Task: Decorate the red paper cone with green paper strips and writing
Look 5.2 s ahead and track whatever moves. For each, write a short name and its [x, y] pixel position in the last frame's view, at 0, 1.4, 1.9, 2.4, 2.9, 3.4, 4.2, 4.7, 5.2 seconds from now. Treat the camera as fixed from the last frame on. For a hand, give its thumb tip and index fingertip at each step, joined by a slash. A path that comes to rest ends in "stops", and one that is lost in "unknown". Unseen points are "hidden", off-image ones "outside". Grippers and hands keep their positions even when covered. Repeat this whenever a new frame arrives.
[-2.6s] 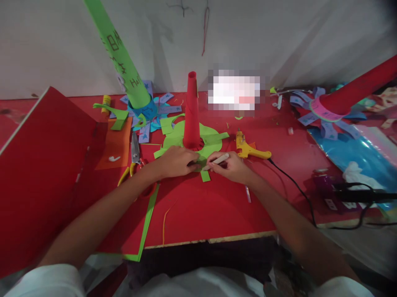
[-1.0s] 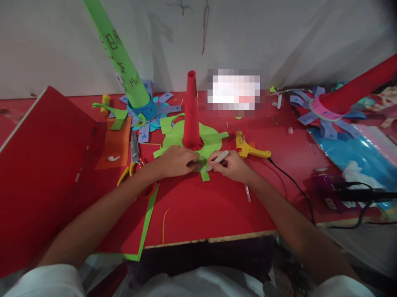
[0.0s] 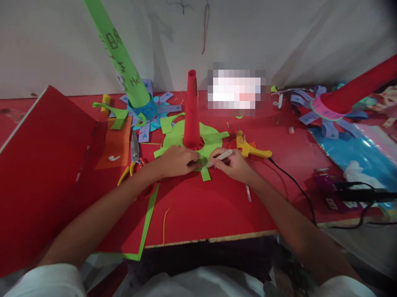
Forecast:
white marker pen: [221, 158] [220, 158] [219, 159] [218, 159] [218, 160] [217, 160] [228, 149] [230, 148] [233, 147]
left hand: [198, 165]/[190, 165] [198, 165]/[190, 165] [198, 165]/[190, 165] [196, 164]/[190, 165] [192, 162]/[190, 165] [191, 163]/[190, 166] [185, 138]/[184, 120] [196, 137]/[190, 121] [194, 130]/[179, 109]
right hand: [211, 160]/[212, 164] [211, 161]/[212, 164] [210, 162]/[210, 165] [209, 162]/[209, 165] [209, 161]/[210, 165] [209, 162]/[209, 165] [217, 148]/[218, 154] [220, 147]/[220, 152] [224, 146]/[222, 151]

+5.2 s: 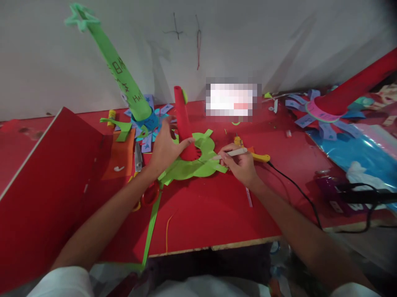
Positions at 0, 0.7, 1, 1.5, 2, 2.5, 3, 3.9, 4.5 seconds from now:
red paper cone with green base: [185, 135] [186, 130] [176, 115] [191, 137] stops
white marker pen: [231, 153] [234, 154] [237, 154] [237, 156] [230, 152] [223, 154] [217, 156] stops
left hand: [193, 139]/[178, 120] [193, 149]/[189, 130] [188, 138]/[177, 116] [199, 152]/[191, 134] [194, 158]/[192, 136] [196, 156]/[192, 132] [193, 159]/[182, 168] stops
right hand: [221, 153]/[221, 158] [224, 153]/[222, 157] [228, 151]/[226, 154] [227, 153]/[224, 157] [220, 151]/[220, 157] [215, 156]/[211, 154] [208, 158]/[206, 157] [205, 163]/[207, 163] [206, 162]/[209, 162]

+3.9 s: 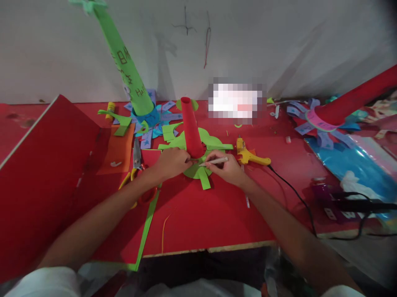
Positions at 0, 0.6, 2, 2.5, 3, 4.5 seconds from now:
left hand: [193, 161]/[182, 168] [194, 161]/[183, 168] [193, 165]/[184, 167] [195, 165]/[184, 166] [195, 166]/[189, 169] [194, 170]/[190, 170]
right hand: [206, 164]/[207, 164] [207, 163]/[210, 163] [206, 167]/[209, 167] [208, 167]/[211, 167] [211, 165]/[213, 168] [210, 171]/[212, 172]

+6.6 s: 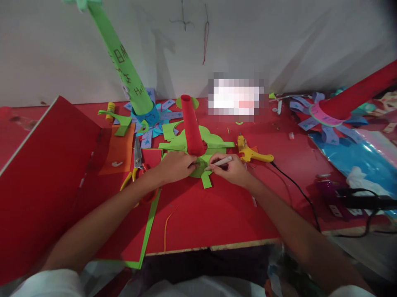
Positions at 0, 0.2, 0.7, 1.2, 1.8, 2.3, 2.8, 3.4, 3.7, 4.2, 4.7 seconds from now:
left hand: [194, 165]/[192, 168] [194, 167]/[191, 169] [199, 172]/[192, 172] [202, 175]/[193, 171] [202, 174]/[193, 171] [201, 172]/[193, 172] [200, 171]/[192, 172] [198, 172]/[191, 172] [199, 171]/[192, 172] [199, 172]/[192, 173] [201, 173]/[193, 172]
right hand: [209, 166]/[210, 168] [210, 166]/[211, 168] [210, 172]/[211, 174] [211, 173]/[213, 173] [210, 173]/[212, 174] [210, 175]/[212, 176] [209, 174]/[211, 175] [209, 173]/[211, 174] [209, 173]/[211, 174] [209, 173]/[212, 174] [210, 169]/[212, 171]

